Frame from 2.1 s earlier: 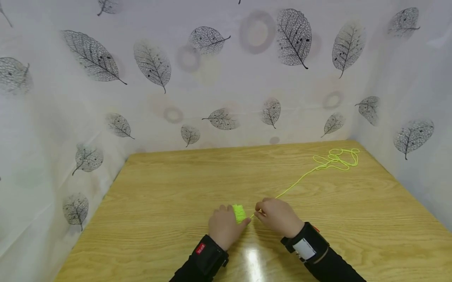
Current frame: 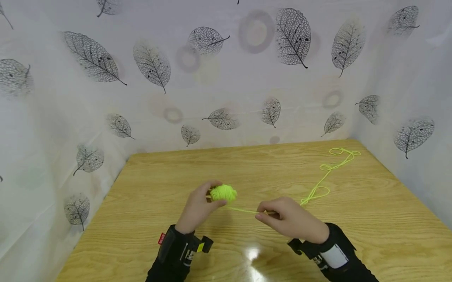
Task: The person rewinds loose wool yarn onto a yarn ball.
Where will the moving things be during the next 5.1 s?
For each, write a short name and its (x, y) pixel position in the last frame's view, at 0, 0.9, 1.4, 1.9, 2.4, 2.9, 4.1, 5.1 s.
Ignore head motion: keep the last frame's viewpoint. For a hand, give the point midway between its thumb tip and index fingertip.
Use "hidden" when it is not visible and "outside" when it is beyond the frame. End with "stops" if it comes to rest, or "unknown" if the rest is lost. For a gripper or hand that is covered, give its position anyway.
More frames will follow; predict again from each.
neon yellow yarn ball: (223, 193) (244, 226) (244, 212) (240, 193) (241, 203) (249, 229) (211, 172) (235, 212)
left hand: (224, 192) (245, 221) (242, 208) (236, 190) (241, 199) (250, 222) (204, 172) (235, 207)
right hand: (256, 219) (266, 198) (255, 200) (243, 221) (248, 226) (270, 212) (253, 212) (278, 197)

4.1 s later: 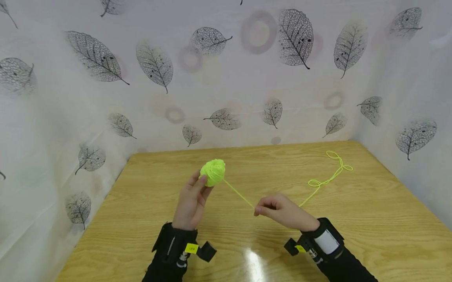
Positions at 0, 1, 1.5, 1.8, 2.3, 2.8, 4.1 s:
neon yellow yarn ball: (213, 172) (237, 212) (242, 231) (232, 206) (218, 175) (234, 190) (233, 189)
left hand: (206, 172) (237, 207) (241, 220) (226, 198) (212, 175) (232, 188) (226, 186)
right hand: (255, 213) (280, 197) (273, 188) (259, 200) (247, 227) (250, 233) (255, 210)

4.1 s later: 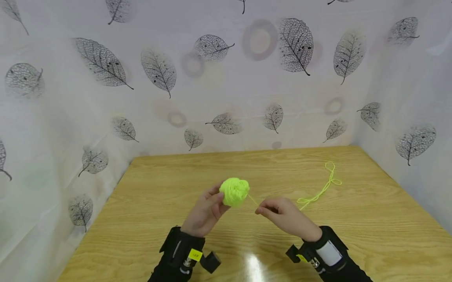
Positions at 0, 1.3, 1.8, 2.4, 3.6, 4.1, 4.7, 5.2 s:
neon yellow yarn ball: (234, 192) (250, 224) (244, 212) (236, 190) (257, 234) (241, 197) (236, 191) (239, 203)
left hand: (227, 189) (248, 217) (238, 205) (230, 188) (253, 222) (234, 193) (231, 189) (237, 199)
right hand: (256, 213) (276, 205) (261, 206) (248, 233) (265, 206) (252, 219) (249, 240) (265, 221)

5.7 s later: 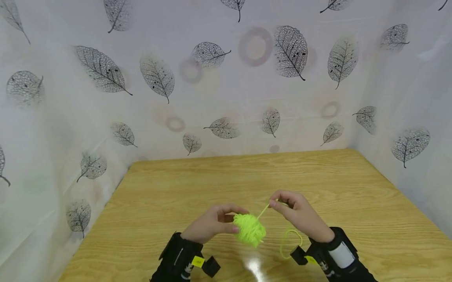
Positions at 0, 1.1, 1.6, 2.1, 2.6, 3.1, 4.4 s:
neon yellow yarn ball: (249, 230) (209, 182) (202, 178) (220, 187) (239, 199) (236, 194) (240, 201)
left hand: (245, 222) (203, 181) (194, 178) (213, 185) (231, 196) (230, 193) (233, 198)
right hand: (270, 206) (257, 221) (287, 208) (284, 198) (240, 212) (243, 242) (247, 218)

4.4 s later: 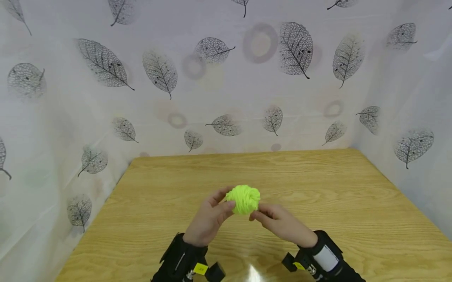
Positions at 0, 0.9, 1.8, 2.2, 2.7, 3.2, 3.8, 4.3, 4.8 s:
neon yellow yarn ball: (243, 199) (252, 218) (247, 200) (250, 211) (259, 231) (247, 211) (242, 195) (249, 214) (261, 233)
left hand: (236, 196) (250, 212) (241, 197) (248, 208) (256, 222) (240, 204) (236, 193) (250, 210) (256, 222)
right hand: (250, 217) (268, 212) (247, 229) (259, 227) (274, 210) (264, 209) (248, 230) (260, 231) (270, 213)

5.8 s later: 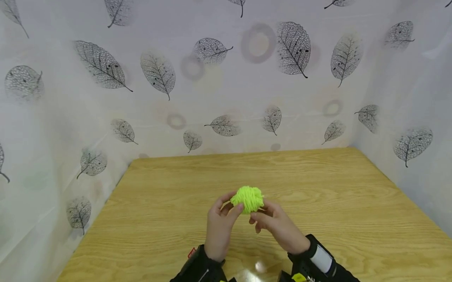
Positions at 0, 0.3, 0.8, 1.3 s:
left hand: (240, 198) (240, 200) (246, 202) (244, 209)
right hand: (248, 208) (249, 201) (259, 198) (255, 206)

